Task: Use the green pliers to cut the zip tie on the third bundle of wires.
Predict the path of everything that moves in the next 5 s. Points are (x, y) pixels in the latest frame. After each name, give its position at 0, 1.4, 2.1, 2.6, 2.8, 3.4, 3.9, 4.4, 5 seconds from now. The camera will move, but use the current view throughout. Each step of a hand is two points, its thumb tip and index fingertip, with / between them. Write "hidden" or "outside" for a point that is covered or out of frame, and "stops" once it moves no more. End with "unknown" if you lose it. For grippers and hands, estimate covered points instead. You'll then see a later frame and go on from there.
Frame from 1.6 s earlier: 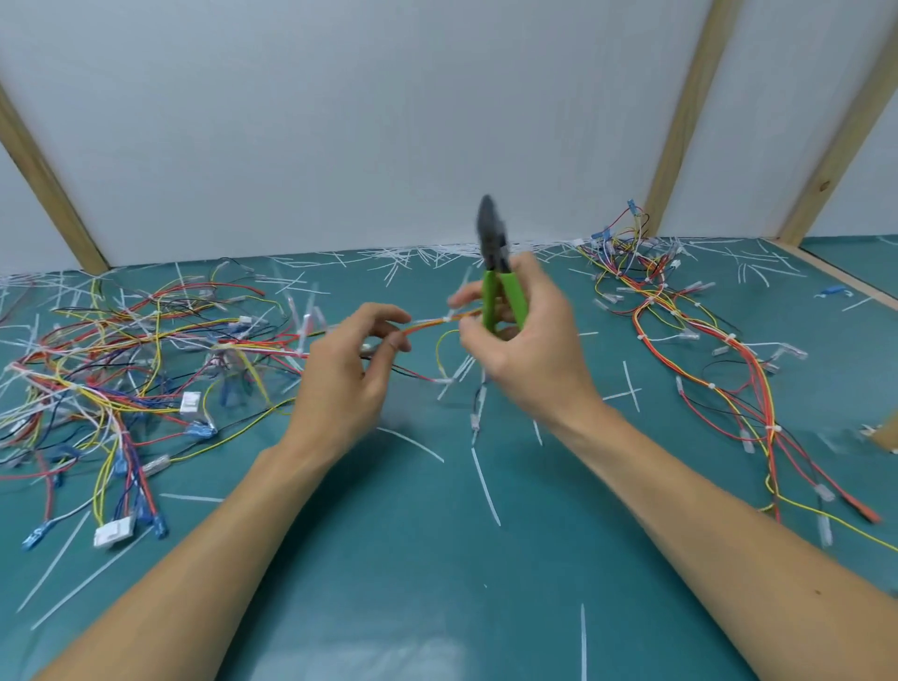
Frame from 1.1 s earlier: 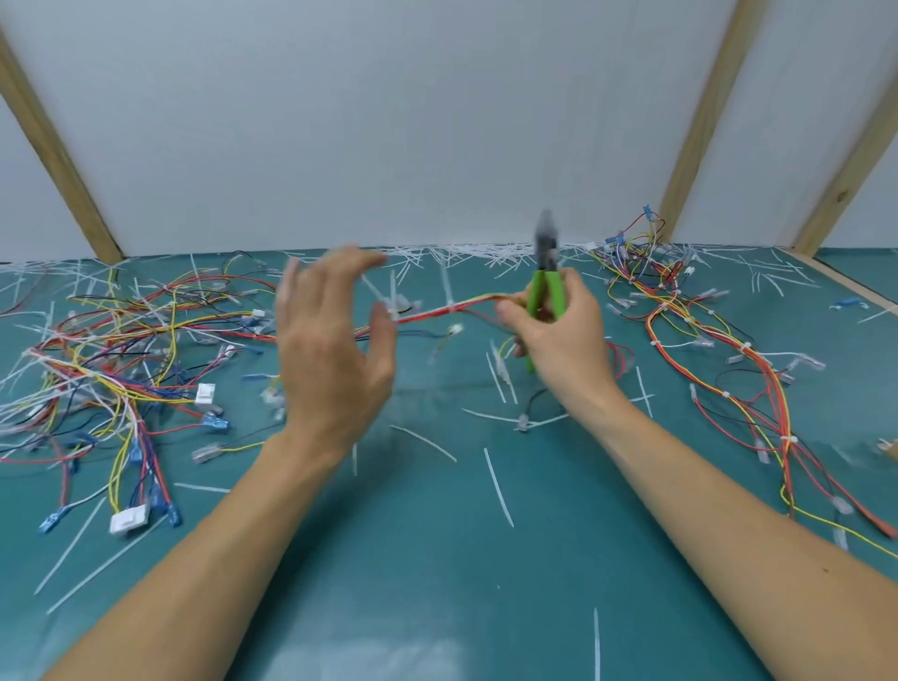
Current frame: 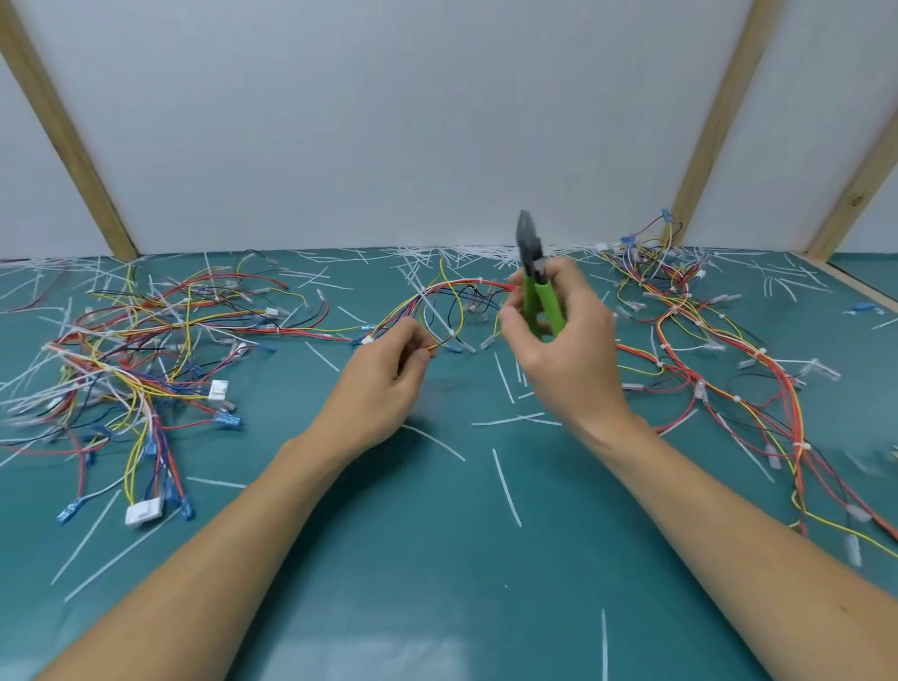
green-handled cutting pliers: (536, 281) (475, 336) (473, 343) (474, 340) (475, 341) (473, 347) stops
multicolored wire bundle with zip ties: (470, 284) (492, 287) (480, 284) stops
left hand: (422, 353)/(430, 359) (420, 329)/(426, 344) (402, 313)/(403, 321) (409, 318)/(407, 324) (412, 319)/(408, 327) stops
right hand: (508, 303)/(519, 288) (453, 342)/(468, 341) (460, 350)/(480, 336) (462, 347)/(480, 331) (460, 349)/(478, 337) (458, 352)/(485, 359) (458, 346)/(484, 362) (457, 347)/(479, 356) (457, 349)/(478, 358)

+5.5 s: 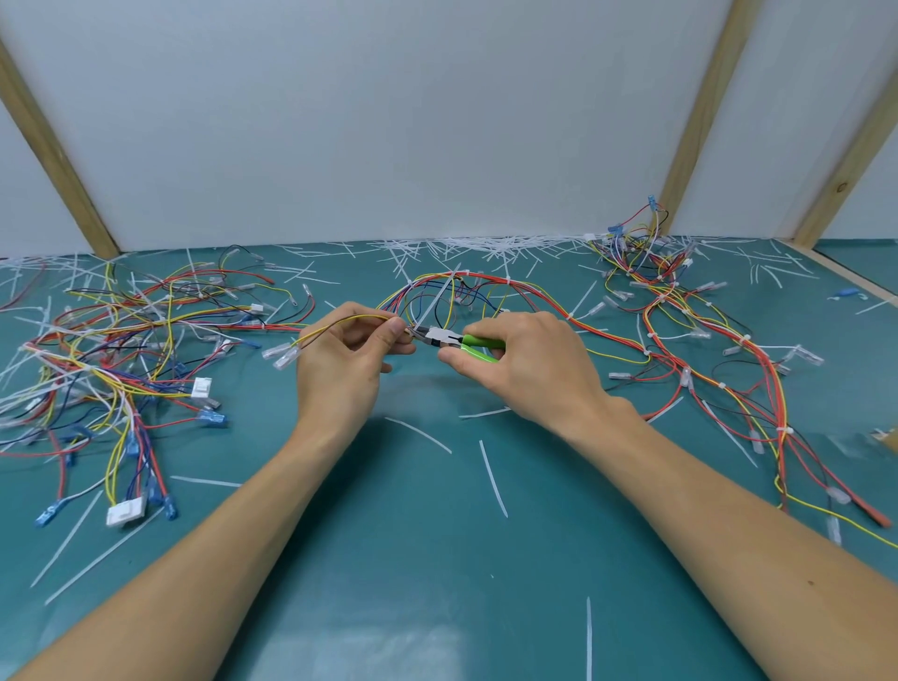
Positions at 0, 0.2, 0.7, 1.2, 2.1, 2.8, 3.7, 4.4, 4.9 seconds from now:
green-handled cutting pliers: (459, 341) (459, 341) (460, 342) (459, 342) (498, 314) (460, 354) (462, 316) (474, 324) (475, 319)
multicolored wire bundle with zip ties: (467, 275) (468, 275) (468, 276) (469, 276) (468, 276) (467, 289) (433, 316) (417, 315) (417, 313)
left hand: (398, 317)/(399, 325) (397, 317)/(398, 325) (398, 317)/(398, 325) (397, 316)/(397, 325) (488, 393)/(495, 378) (395, 326)/(397, 310) (416, 321)/(421, 337) (385, 305)/(407, 327) (394, 312)/(387, 324)
right hand: (442, 343)/(465, 354) (442, 343)/(465, 351) (442, 343)/(467, 352) (442, 342)/(467, 349) (477, 323)/(491, 346) (439, 367)/(467, 383) (439, 325)/(446, 324) (451, 331)/(488, 326) (455, 329)/(486, 319)

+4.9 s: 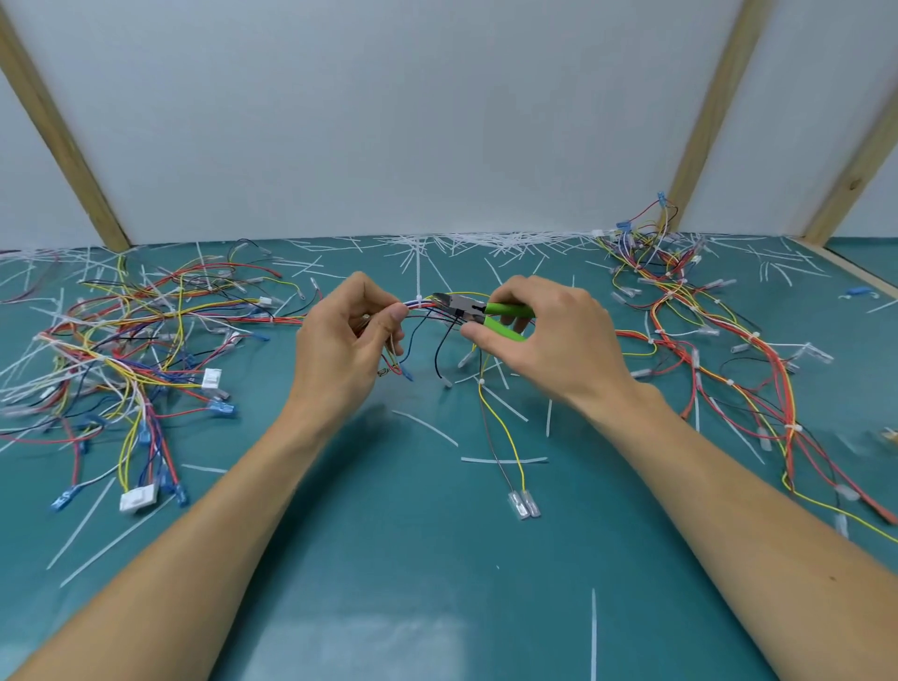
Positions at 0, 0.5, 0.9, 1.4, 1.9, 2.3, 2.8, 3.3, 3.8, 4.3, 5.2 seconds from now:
green-handled cutting pliers: (483, 313) (480, 319) (481, 322) (479, 326) (478, 326) (478, 328) (479, 321) (538, 269) (527, 279) (499, 321) (473, 335)
multicolored wire bundle with zip ties: (425, 306) (424, 314) (425, 316) (423, 320) (424, 319) (423, 320) (425, 315) (447, 301) (458, 314) (450, 340) (459, 360)
left hand: (401, 305)/(395, 317) (414, 312)/(407, 319) (414, 310)/(404, 319) (410, 311)/(402, 322) (411, 311)/(401, 324) (410, 311)/(402, 324) (410, 308)/(400, 322) (384, 297)/(391, 301) (395, 309)/(420, 304) (374, 334)/(406, 325) (462, 365)/(456, 356)
right hand: (463, 323)/(494, 313) (461, 327)/(489, 318) (465, 328)/(489, 323) (463, 330)/(485, 334) (461, 332)/(489, 347) (461, 331)/(482, 337) (462, 324)/(484, 336) (518, 258)/(533, 275) (509, 279)/(521, 285) (488, 338)/(488, 342) (457, 356)/(460, 362)

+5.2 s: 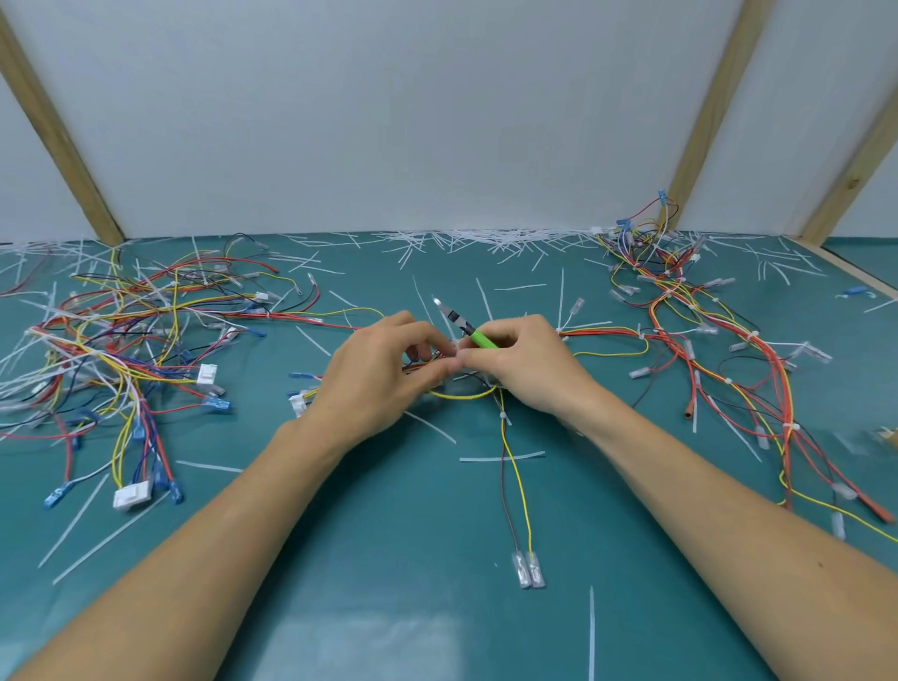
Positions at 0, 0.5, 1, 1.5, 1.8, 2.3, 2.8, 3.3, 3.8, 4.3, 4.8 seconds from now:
multicolored wire bundle with zip ties: (457, 357) (450, 348) (441, 339) (435, 337) (434, 337) (432, 336) (432, 336) (433, 338) (433, 339) (435, 340) (439, 334)
left hand: (460, 362)/(454, 353) (430, 339)/(439, 340) (420, 328)/(415, 346) (407, 332)/(403, 343) (408, 330)/(404, 338) (408, 327)/(405, 336) (407, 324)/(401, 336) (408, 326)/(405, 337) (410, 326)/(405, 337) (413, 327)/(407, 339) (411, 322)/(405, 331)
right hand: (455, 353)/(459, 359) (453, 347)/(445, 337) (454, 344)/(444, 332) (466, 349)/(496, 331) (466, 349)/(494, 334) (466, 348)/(489, 333) (462, 353)/(497, 343) (456, 337)/(502, 360) (457, 339)/(504, 359) (454, 342)/(505, 360) (465, 310)/(501, 351)

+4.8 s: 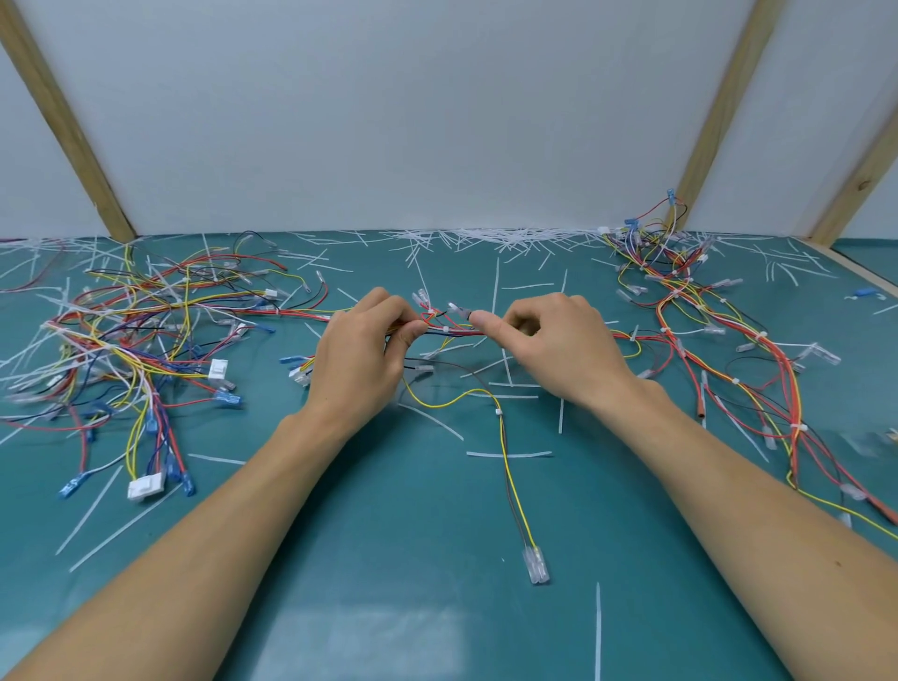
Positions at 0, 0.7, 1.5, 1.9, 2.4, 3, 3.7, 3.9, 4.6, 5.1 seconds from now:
green-handled cutting pliers: (485, 322) (509, 305) (491, 317) (497, 329) (497, 329) (498, 331) (498, 335) (497, 335) stops
multicolored wire bundle with zip ties: (448, 331) (462, 350) (447, 346) (452, 360) (449, 353) (450, 357) stops
left hand: (420, 320)/(414, 329) (438, 345)/(444, 341) (410, 321)/(416, 330) (431, 337)/(431, 351) (431, 336)/(420, 344) (433, 337)/(426, 348) stops
right hand: (474, 308)/(508, 349) (490, 316)/(500, 317) (465, 328)/(482, 338) (476, 340)/(509, 326) (479, 344)/(510, 331) (481, 345)/(509, 331) (481, 347)/(509, 334) (479, 349)/(507, 335) (479, 353)/(499, 331) (477, 355)/(497, 332)

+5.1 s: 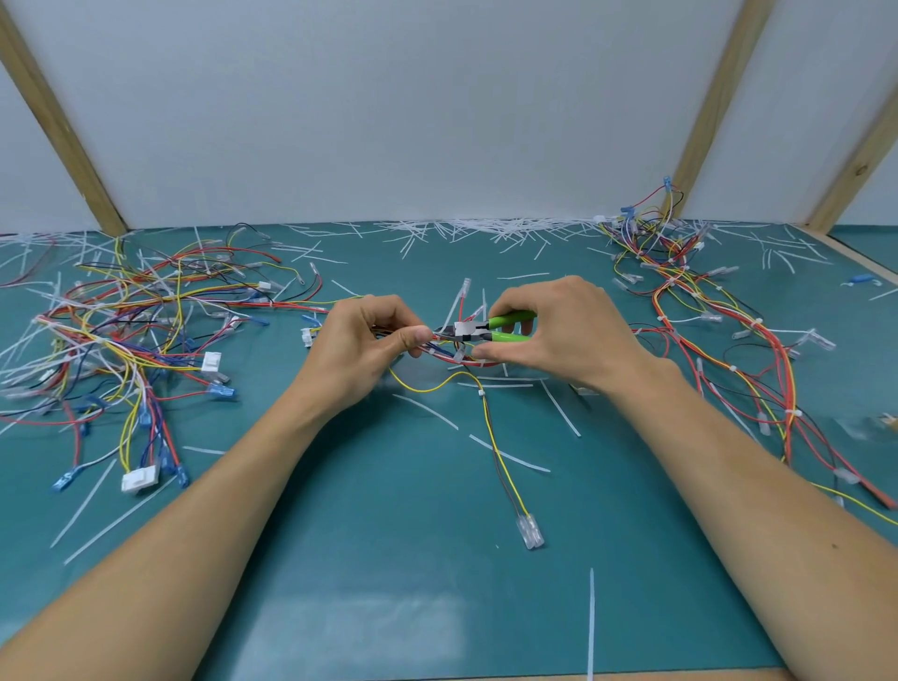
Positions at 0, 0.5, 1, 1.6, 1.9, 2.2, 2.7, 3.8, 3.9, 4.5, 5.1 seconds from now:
green-handled cutting pliers: (487, 330) (488, 333) (487, 335) (487, 336) (487, 338) (487, 337) (486, 337) (484, 336) (486, 332) (494, 284) (490, 322)
multicolored wire bundle with zip ties: (446, 351) (446, 350) (446, 349) (446, 348) (446, 350) (446, 349) (445, 349) (446, 348) (445, 346) (451, 336) (440, 327)
left hand: (428, 333)/(423, 344) (431, 330)/(421, 343) (432, 328)/(422, 339) (431, 329)/(423, 340) (432, 328)/(423, 341) (430, 329)/(421, 340) (429, 328)/(420, 339) (431, 330)/(422, 342) (430, 328)/(420, 340) (417, 313)/(423, 312) (388, 292)/(401, 297)
right hand: (471, 345)/(492, 322) (467, 346)/(487, 330) (463, 342)/(495, 343) (463, 343)/(499, 346) (462, 344)/(503, 350) (462, 333)/(500, 350) (461, 335)/(496, 347) (457, 335)/(501, 348) (459, 329)/(501, 344) (492, 273)/(511, 324) (486, 335)/(480, 333)

